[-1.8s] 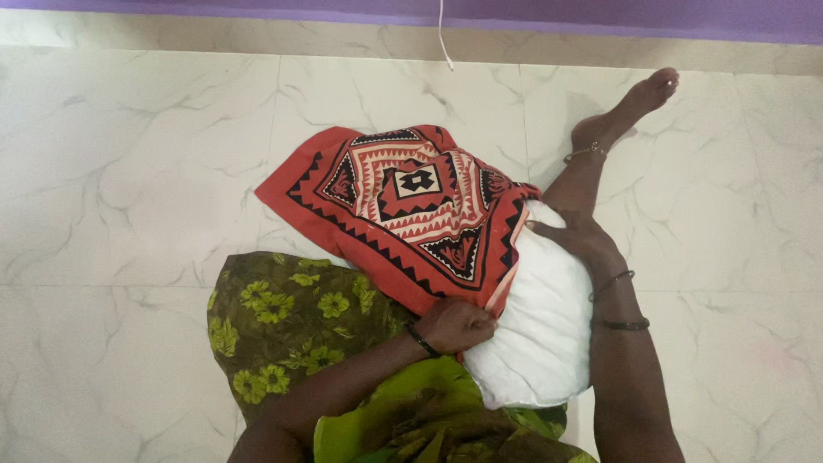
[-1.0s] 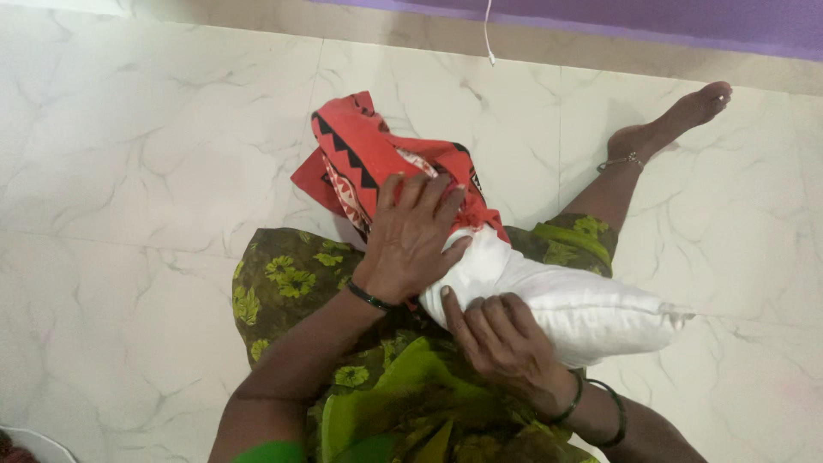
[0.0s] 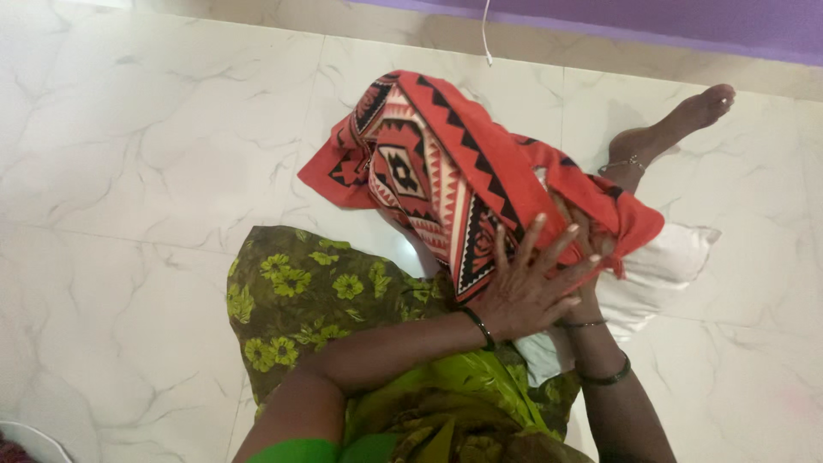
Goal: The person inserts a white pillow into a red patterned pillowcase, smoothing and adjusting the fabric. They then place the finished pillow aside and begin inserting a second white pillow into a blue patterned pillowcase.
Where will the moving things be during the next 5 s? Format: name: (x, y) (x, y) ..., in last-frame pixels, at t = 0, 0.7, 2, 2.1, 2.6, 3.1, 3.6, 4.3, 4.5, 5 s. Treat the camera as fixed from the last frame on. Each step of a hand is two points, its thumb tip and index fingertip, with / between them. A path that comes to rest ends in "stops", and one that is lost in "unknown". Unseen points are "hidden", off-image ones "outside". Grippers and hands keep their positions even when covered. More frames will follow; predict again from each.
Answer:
red patterned pillowcase: (450, 180) (463, 162) (440, 218) (437, 210) (427, 196) (376, 193) (391, 236) (495, 222) stops
white pillow: (633, 283) (582, 273) (593, 301) (575, 307) (531, 269) (414, 340) (466, 345) (503, 350) (491, 337) hidden
left hand: (577, 301)/(590, 264) (478, 267)/(466, 258) (501, 320)/(510, 297) (503, 316)/(509, 296) (477, 267)/(475, 245) (380, 256)/(356, 238) outside/(556, 440) (473, 342)/(484, 280) (438, 290)/(447, 260) (511, 344)/(508, 334)
right hand: (533, 249)/(550, 210) (509, 328)/(515, 265) (527, 313)/(567, 275) (554, 304)/(619, 281) (536, 288)/(557, 259) (436, 390)/(420, 374) (444, 337)/(446, 321) (561, 310)/(566, 300) (537, 325)/(538, 315) (505, 313)/(504, 304)

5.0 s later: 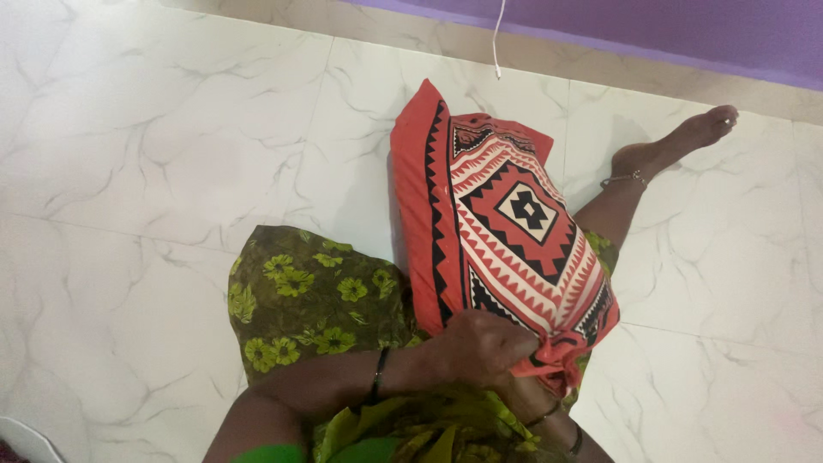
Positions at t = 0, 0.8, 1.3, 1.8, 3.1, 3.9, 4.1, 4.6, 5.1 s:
red patterned pillowcase: (504, 231) (515, 230) (518, 230) (498, 229) (512, 211) (467, 144) (446, 166) (456, 172) (456, 172)
left hand: (518, 359)/(516, 349) (376, 168)/(361, 162) (400, 134)/(378, 123) (325, 199)/(306, 196) (259, 109)/(264, 131) (214, 167)/(219, 160) (339, 224)/(333, 213) (462, 350)/(459, 316) (461, 357)/(454, 344)
right hand: (507, 322)/(505, 312) (608, 326)/(594, 305) (560, 354)/(558, 340) (586, 347)/(577, 349) outside/(794, 293) (650, 269)/(657, 280) (573, 304)/(587, 291) (484, 330)/(485, 304) (479, 358)/(487, 349)

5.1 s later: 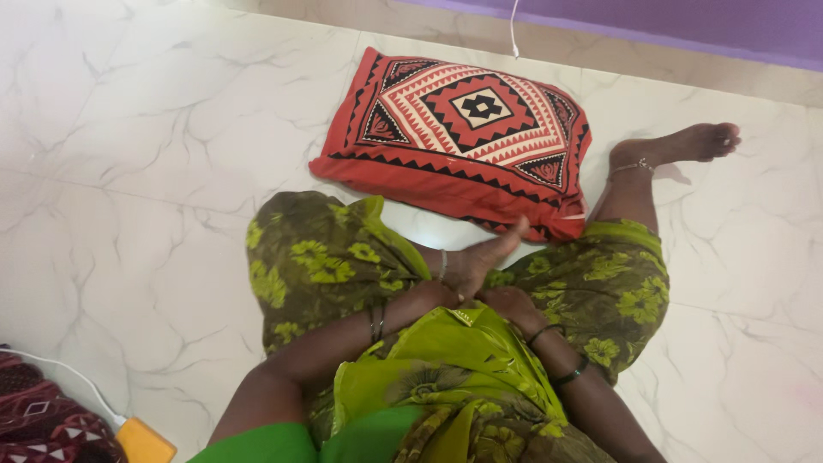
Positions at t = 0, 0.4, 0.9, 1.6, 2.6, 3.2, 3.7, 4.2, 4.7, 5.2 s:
red patterned pillowcase: (460, 139) (460, 139) (460, 139) (460, 139) (460, 139) (447, 127) (448, 125) (445, 128) (451, 141) (465, 105)
left hand: (460, 309)/(455, 301) (455, 320)/(450, 306) (453, 324)/(447, 313) (447, 306)/(450, 300) (438, 240)/(440, 240) (324, 139)/(317, 148) (344, 160)/(334, 168) (297, 150)/(290, 166) (350, 198)/(337, 178) (298, 117)/(292, 103)
right hand: (477, 308)/(486, 303) (469, 301)/(490, 310) (485, 309)/(500, 311) (490, 234)/(511, 205) (465, 233)/(469, 235) (534, 181)/(550, 193) (555, 174)/(556, 187) (544, 220)/(551, 199) (539, 229)/(550, 222) (647, 167)/(635, 178)

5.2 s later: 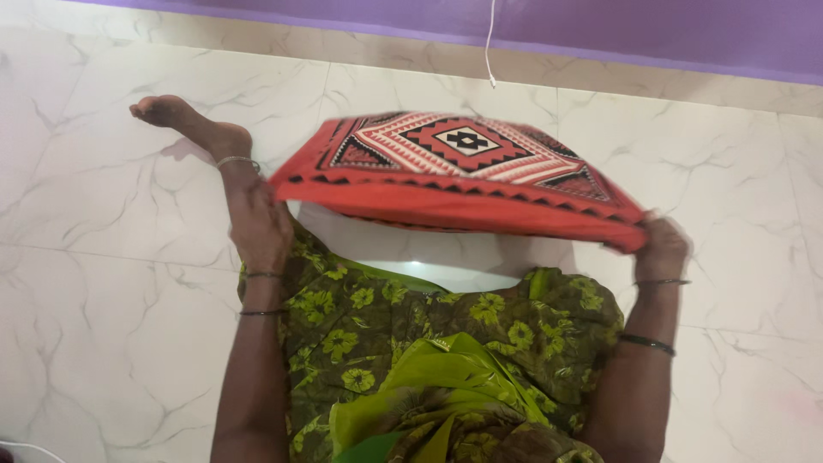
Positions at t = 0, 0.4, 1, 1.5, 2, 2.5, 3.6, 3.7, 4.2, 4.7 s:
red patterned pillowcase: (457, 170) (456, 196) (436, 167) (435, 163) (440, 176) (450, 174) (456, 180) stops
left hand: (277, 200)/(268, 187) (286, 106)/(257, 80) (323, 209)/(327, 222) (314, 209)/(326, 222) (311, 208)/(314, 223) (326, 215)/(309, 205) (449, 196)/(451, 176) (461, 186)/(462, 160) (415, 130)/(387, 111) (402, 143)/(381, 122)
right hand: (650, 215)/(638, 226) (690, 124)/(685, 126) (567, 208)/(587, 203) (574, 193)/(571, 179) (575, 235)/(590, 222) (546, 241)/(570, 230) (502, 184)/(518, 164) (469, 180)/(482, 153) (462, 179)/(484, 153) (465, 186)/(487, 160)

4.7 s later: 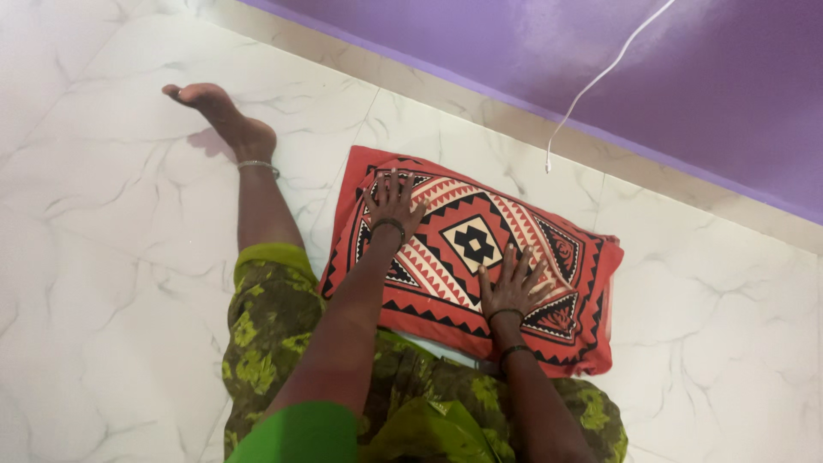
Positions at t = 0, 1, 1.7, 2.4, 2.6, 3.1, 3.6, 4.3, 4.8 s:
red patterned pillowcase: (471, 260) (478, 254) (472, 260) (488, 288) (485, 251) (477, 251) (464, 254) (469, 249) (458, 241)
left hand: (427, 203)/(410, 173) (361, 257)/(338, 243) (354, 281)/(335, 263) (332, 199)/(326, 188) (358, 251)/(347, 243) (338, 241)/(350, 255) (289, 220)/(272, 209) (400, 289)/(377, 244) (425, 269)/(409, 226)
right hand: (481, 269)/(511, 246) (582, 322)/(602, 311) (595, 321)/(573, 318) (685, 315)/(695, 307) (557, 317)/(574, 311) (579, 312)/(586, 334) (571, 322)/(582, 343) (578, 320)/(576, 325) (550, 310)/(557, 307)

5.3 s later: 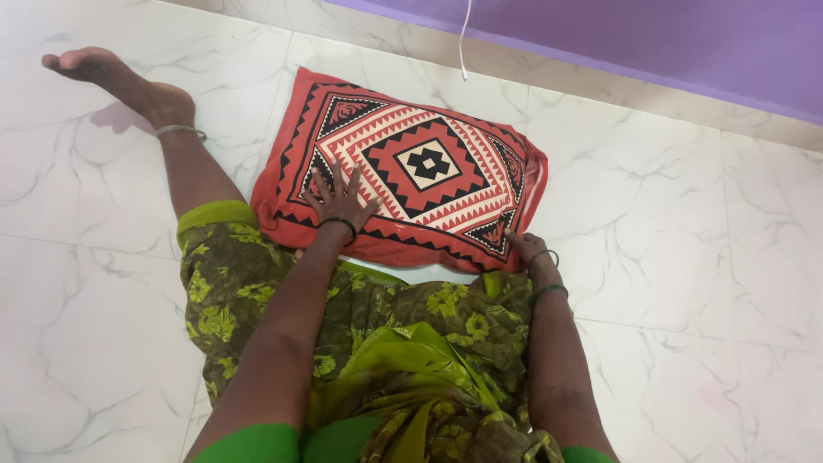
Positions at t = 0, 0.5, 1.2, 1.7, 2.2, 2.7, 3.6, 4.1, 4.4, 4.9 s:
left hand: (381, 202)/(358, 164) (380, 203)/(357, 167) (363, 168)/(351, 138) (365, 175)/(357, 144) (367, 168)/(358, 139) (368, 168)/(359, 137) (376, 85)/(343, 72) (395, 168)/(378, 137) (305, 174)/(279, 163) (277, 184)/(255, 171)
right hand: (504, 231)/(511, 242) (515, 223)/(518, 227) (477, 186)/(494, 175) (366, 144)/(393, 112) (525, 164)/(537, 148) (423, 174)/(443, 147) (428, 178)/(446, 153) (433, 162)/(453, 137) (436, 159)/(459, 135) (480, 188)/(507, 172)

